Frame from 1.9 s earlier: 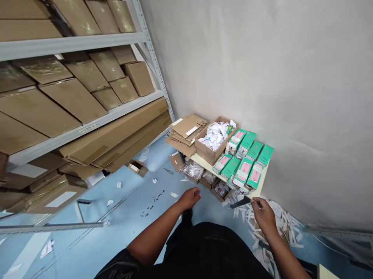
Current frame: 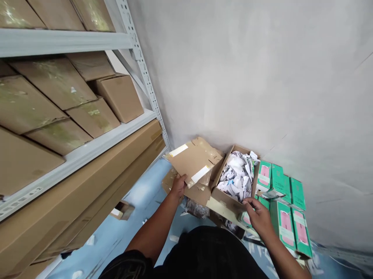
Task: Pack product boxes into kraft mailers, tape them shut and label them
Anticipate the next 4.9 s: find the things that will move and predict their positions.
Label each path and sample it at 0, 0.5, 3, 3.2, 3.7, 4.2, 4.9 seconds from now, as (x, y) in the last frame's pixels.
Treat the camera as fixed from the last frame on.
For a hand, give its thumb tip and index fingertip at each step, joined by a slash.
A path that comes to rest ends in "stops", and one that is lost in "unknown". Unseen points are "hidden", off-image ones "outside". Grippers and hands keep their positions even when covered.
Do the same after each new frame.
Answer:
kraft cardboard mailer box: (191, 162) (219, 173) hidden outside hidden hidden outside
left hand: (189, 173)/(186, 168) (193, 187)/(197, 182) outside outside outside outside outside
right hand: (245, 201)/(242, 202) (259, 210)/(271, 198) unknown

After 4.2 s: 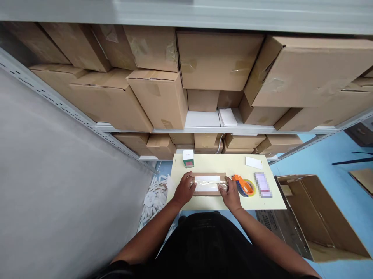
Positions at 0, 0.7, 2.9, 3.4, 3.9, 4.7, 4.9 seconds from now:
kraft cardboard mailer box: (208, 184) (211, 185) (217, 190) (216, 189) (215, 189) (207, 201) (207, 201)
orange and blue tape dispenser: (244, 186) (244, 186) (244, 186) (244, 186) (241, 182) (218, 192) (218, 192)
left hand: (195, 183)/(196, 180) (195, 183)/(196, 174) (200, 193)/(201, 182) (200, 190)/(202, 181) (205, 194)/(210, 190) (205, 186)/(208, 190) (205, 187)/(206, 190)
right hand: (220, 186)/(224, 178) (229, 191)/(222, 189) (224, 175)/(223, 179) (230, 179)/(230, 179) (240, 188)/(243, 189) (218, 191)/(226, 196) (217, 191)/(225, 196)

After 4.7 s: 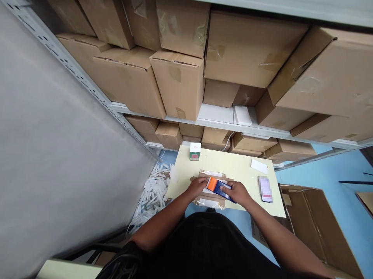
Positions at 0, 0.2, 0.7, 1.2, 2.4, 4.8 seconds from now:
kraft cardboard mailer box: (211, 193) (211, 193) (211, 193) (214, 195) (221, 186) (227, 183)
orange and blue tape dispenser: (220, 188) (220, 188) (216, 188) (214, 188) (244, 189) (250, 189)
left hand: (208, 180)/(210, 185) (208, 181)/(208, 185) (195, 180)/(196, 184) (202, 190)/(203, 184) (209, 202)/(211, 177) (206, 182)/(203, 185)
right hand: (220, 188)/(228, 193) (219, 187)/(227, 193) (215, 186)/(220, 187) (212, 186)/(220, 188) (241, 186)/(249, 192) (240, 187)/(235, 192)

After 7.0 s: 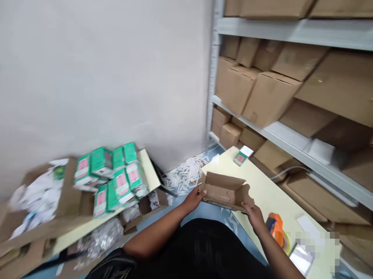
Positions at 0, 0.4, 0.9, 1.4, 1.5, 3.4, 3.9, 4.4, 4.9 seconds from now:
kraft cardboard mailer box: (225, 191) (181, 194) (124, 197) (108, 188) (108, 185) hidden (95, 203) (163, 192) (214, 184)
crumpled paper wad: hidden hidden hidden hidden hidden outside (95, 205) (160, 194) (211, 182)
left hand: (206, 191)/(206, 187) (140, 220)/(149, 202) (31, 259)/(48, 248) (43, 228)/(32, 220) (45, 227)/(41, 220) outside (32, 224)/(40, 204) (131, 197)/(141, 186) (196, 176)/(198, 171)
right hand: (242, 202)/(241, 205) (197, 197)/(199, 197) (125, 207)/(134, 206) (110, 185)/(120, 185) (111, 180)/(120, 181) unknown

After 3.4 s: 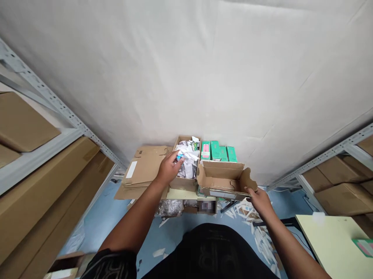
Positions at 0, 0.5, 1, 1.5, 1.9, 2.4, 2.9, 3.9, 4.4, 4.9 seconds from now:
kraft cardboard mailer box: hidden (241, 185) (295, 217) (361, 255) outside outside outside outside outside outside
green and pink product box: (365, 246) (365, 246) (365, 246) (365, 246) (365, 246) (365, 246) (367, 229) outside outside outside
crumpled paper wad: (186, 156) (237, 186) (301, 219) (366, 252) outside outside outside outside outside outside
left hand: (184, 159)/(184, 152) (224, 178)/(225, 166) (281, 204)/(278, 197) (347, 229)/(335, 222) (370, 238)/(365, 240) outside outside outside outside (370, 258)/(358, 251)

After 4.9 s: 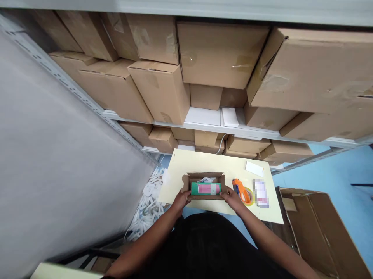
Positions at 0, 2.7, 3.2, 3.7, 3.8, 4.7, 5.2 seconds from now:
kraft cardboard mailer box: (205, 187) outside outside outside outside (195, 194) (201, 180)
green and pink product box: (206, 188) outside outside outside outside (190, 203) (199, 185)
crumpled paper wad: hidden hidden hidden outside outside (190, 195) (199, 179)
right hand: (222, 192)/(221, 187) outside unknown

